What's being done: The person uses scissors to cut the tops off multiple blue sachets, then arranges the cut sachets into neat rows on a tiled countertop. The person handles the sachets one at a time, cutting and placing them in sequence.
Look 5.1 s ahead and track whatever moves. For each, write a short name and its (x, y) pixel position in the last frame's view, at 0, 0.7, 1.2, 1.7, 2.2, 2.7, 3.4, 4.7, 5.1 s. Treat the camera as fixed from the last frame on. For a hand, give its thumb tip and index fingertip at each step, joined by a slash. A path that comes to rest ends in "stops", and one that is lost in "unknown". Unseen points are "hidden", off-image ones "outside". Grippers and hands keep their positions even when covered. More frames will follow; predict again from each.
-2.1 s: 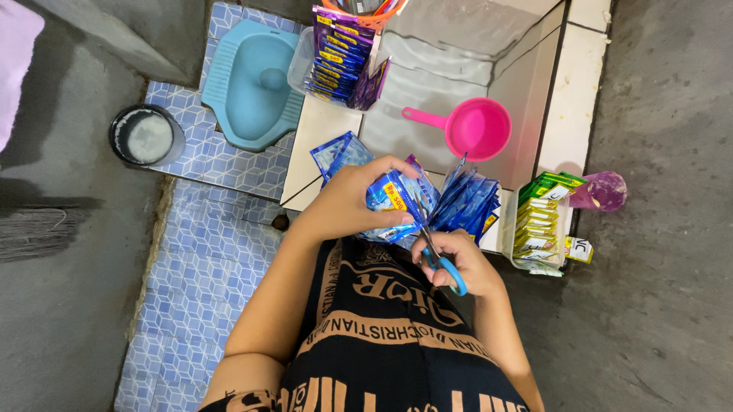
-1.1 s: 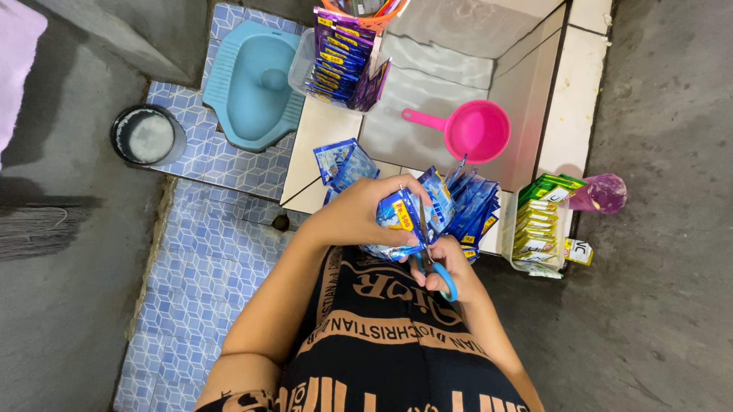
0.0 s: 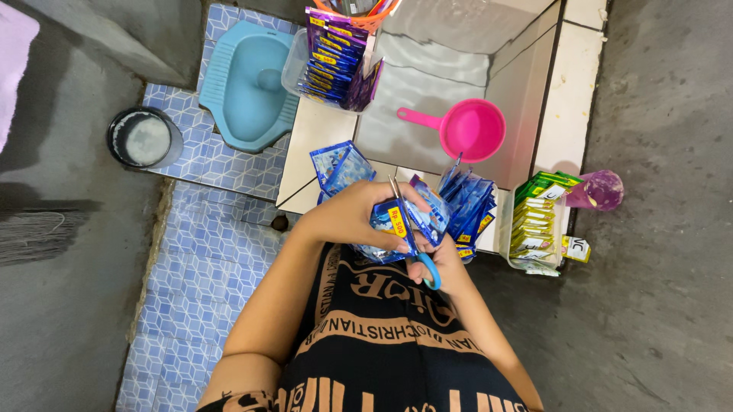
blue-handled scissors: (416, 250) (417, 247) (494, 221) (528, 215) (497, 206) (476, 214) (474, 207) (442, 261) (442, 263)
strip of blue sachets: (388, 225) (390, 233) (394, 224) (407, 210) (411, 212) (410, 202) (397, 204) (397, 211) (401, 213)
blue detergent sachet: (427, 211) (430, 227) (431, 213) (484, 200) (464, 207) hidden hidden hidden hidden
blue detergent sachet: hidden hidden hidden hidden hidden hidden (458, 173) (441, 180) (443, 182)
left hand: (402, 252)/(423, 212) (403, 259)/(425, 219) (411, 246)/(427, 210) (424, 222)/(429, 167) (428, 225)/(437, 183) (427, 207)/(418, 168) (411, 224)/(414, 180) (420, 241)/(433, 177) (424, 244)/(437, 181)
right hand: (417, 277)/(401, 246) (420, 273)/(401, 247) (442, 225)/(475, 206) (489, 208)/(511, 203) (470, 208)/(493, 198) (430, 237)/(452, 207) (437, 201)/(433, 191) (446, 308)/(430, 275) (437, 300)/(433, 277)

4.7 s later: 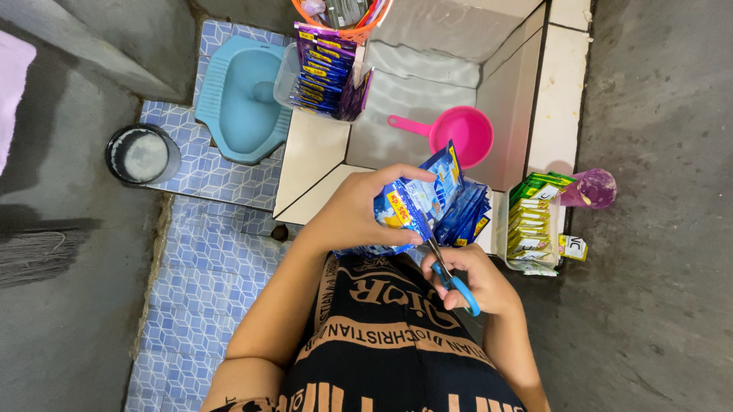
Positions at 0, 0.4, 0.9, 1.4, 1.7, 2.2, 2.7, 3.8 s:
blue-handled scissors: (441, 263) (441, 264) (441, 269) (440, 268) (435, 266) (433, 264) (432, 261) (512, 227)
strip of blue sachets: (394, 215) (399, 216) (405, 225) (407, 229) (405, 230) (408, 235) (411, 242) (416, 231)
blue detergent sachet: (436, 183) (439, 184) (458, 196) (461, 200) (460, 207) (452, 230) (456, 238) (471, 210)
left hand: (417, 243)/(428, 180) (422, 246)/(433, 184) (426, 259)/(440, 201) (427, 261)/(442, 205) (423, 263)/(440, 214) (425, 272)/(443, 230) (424, 280)/(446, 240) (443, 255)/(451, 188)
right hand: (446, 310)/(430, 277) (437, 302)/(433, 279) (445, 303)/(427, 284) (447, 303)/(423, 279) (437, 305)/(420, 278) (438, 295)/(425, 245) (435, 291)/(417, 242) (470, 219)/(493, 214)

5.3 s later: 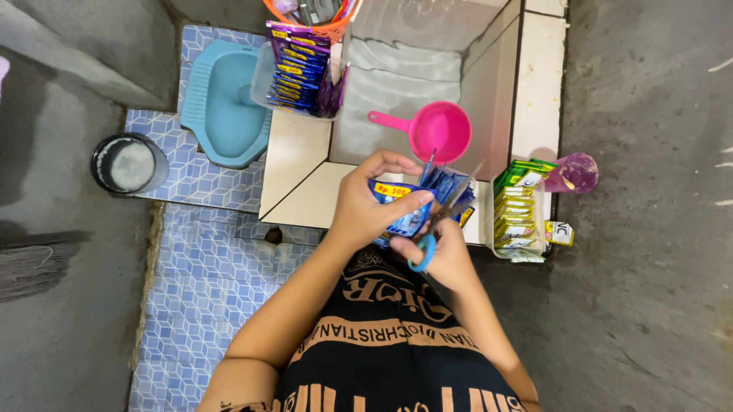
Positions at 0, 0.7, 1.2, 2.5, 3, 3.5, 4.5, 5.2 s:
blue-handled scissors: (435, 225) (474, 202) (442, 261) (426, 263) (423, 262) (422, 259) (420, 251) (480, 222)
strip of blue sachets: (399, 207) (386, 215) (359, 194) (383, 220) (384, 225) (386, 228) (389, 237) (391, 229)
blue detergent sachet: hidden (446, 169) (416, 139) (446, 187) (452, 190) (449, 197) (450, 211) (433, 203)
left hand: (425, 199)/(411, 168) (402, 228)/(407, 174) (385, 219)/(386, 159) (406, 251)/(417, 190) (406, 257)/(420, 202) (407, 262)/(425, 208) (407, 271)/(431, 221) (418, 251)/(429, 204)
right hand: (396, 245)/(408, 218) (442, 205)/(450, 189) (443, 310)/(426, 268) (427, 298)/(412, 274) (423, 295)/(409, 272) (425, 290)/(409, 267) (419, 281)/(418, 216) (432, 229)/(463, 206)

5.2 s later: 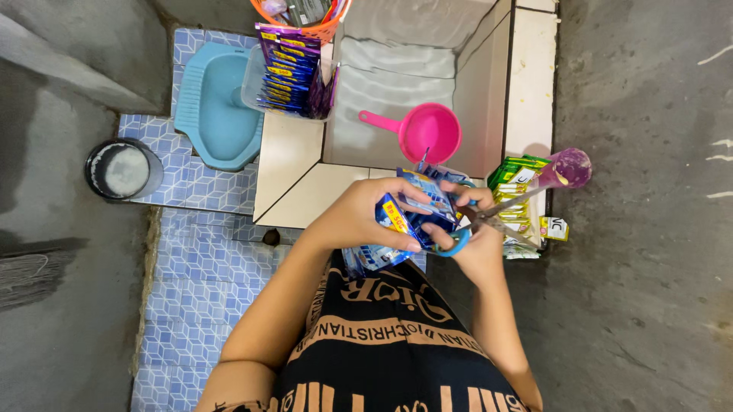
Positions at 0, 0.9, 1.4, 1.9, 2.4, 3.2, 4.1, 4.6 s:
blue-handled scissors: (476, 220) (501, 204) (487, 204) (491, 213) (459, 211) (430, 264) (416, 263) (410, 268)
strip of blue sachets: (387, 229) (378, 220) (377, 218) (388, 211) (386, 238) (355, 220) (355, 233) (354, 241)
blue detergent sachet: (428, 203) (469, 199) (463, 199) hidden hidden hidden hidden hidden
blue detergent sachet: hidden hidden hidden hidden (434, 189) (403, 153) (408, 177) (422, 194)
left hand: (414, 251)/(425, 203) (409, 222)/(406, 174) (406, 218)/(402, 172) (405, 195)/(402, 163) (400, 226)/(383, 140) (382, 231)/(389, 165) (378, 241)/(398, 187) (375, 254)/(399, 199)
right hand: (428, 228)/(459, 204) (468, 211)/(487, 195) (461, 211)/(478, 198) (453, 218)/(475, 199) (420, 215)/(434, 192) (434, 305)/(419, 276) (414, 300)/(405, 273) (417, 306)/(400, 282)

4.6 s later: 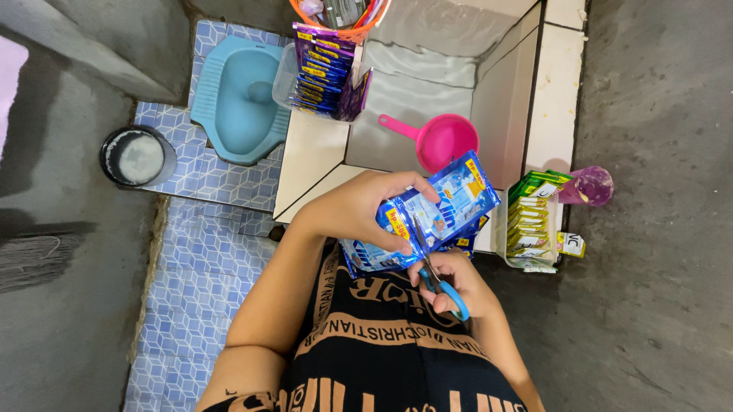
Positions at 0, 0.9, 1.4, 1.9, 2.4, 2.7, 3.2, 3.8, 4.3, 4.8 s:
blue-handled scissors: (432, 271) (433, 272) (429, 267) (429, 259) (435, 257) (506, 230) (505, 229) (511, 204) (512, 210) (505, 214)
strip of blue sachets: (384, 240) (391, 250) (392, 252) (397, 256) (396, 245) (399, 239) (423, 240) (417, 211) (434, 174) (438, 183)
blue detergent sachet: (456, 198) (462, 214) (463, 218) (465, 228) (441, 220) (440, 215) (464, 209) (482, 206) hidden hidden
left hand: (404, 255)/(432, 202) (412, 265)/(444, 223) (412, 266)/(446, 227) (417, 274)/(451, 236) (412, 254)/(436, 217) (418, 244)/(433, 211) (446, 239)/(461, 208) (429, 199)/(436, 187) (441, 170)/(445, 157) (444, 176)/(448, 164)
right hand: (439, 310)/(418, 285) (442, 307)/(414, 278) (435, 300)/(409, 271) (429, 293)/(421, 241) (425, 289)/(420, 264) (460, 234)/(482, 221) (464, 226)/(486, 214) (482, 211)/(502, 196) (480, 209)/(497, 202) (467, 222)/(486, 206)

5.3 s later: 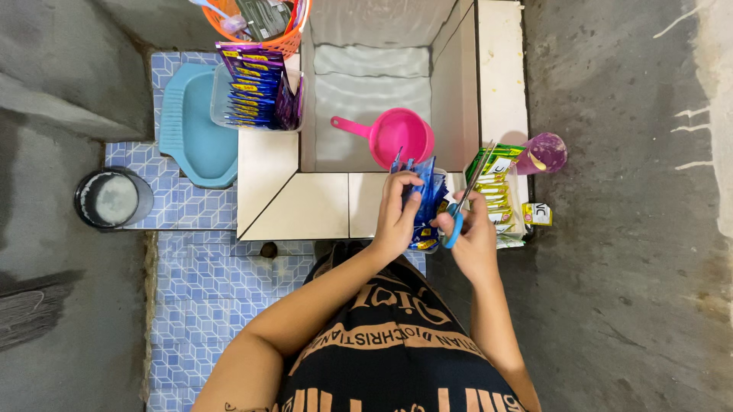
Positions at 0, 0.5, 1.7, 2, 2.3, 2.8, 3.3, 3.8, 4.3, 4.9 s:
blue-handled scissors: (459, 206) (471, 219) outside outside outside outside outside hidden hidden hidden
clear tub of blue sachets: (420, 209) (420, 209) (420, 209) (420, 209) (420, 209) (420, 209) (420, 209) (420, 209) (391, 204) (387, 195)
left hand: (417, 194)/(417, 183) (416, 202)/(412, 163) outside/(710, 407) outside outside outside outside (441, 250)/(453, 220) (376, 207)/(346, 168) (395, 211)/(362, 160)
right hand: (440, 215)/(458, 199) (471, 219)/(473, 229) outside outside outside outside outside (450, 260)/(488, 230) (410, 202)/(424, 184) (413, 186)/(411, 168)

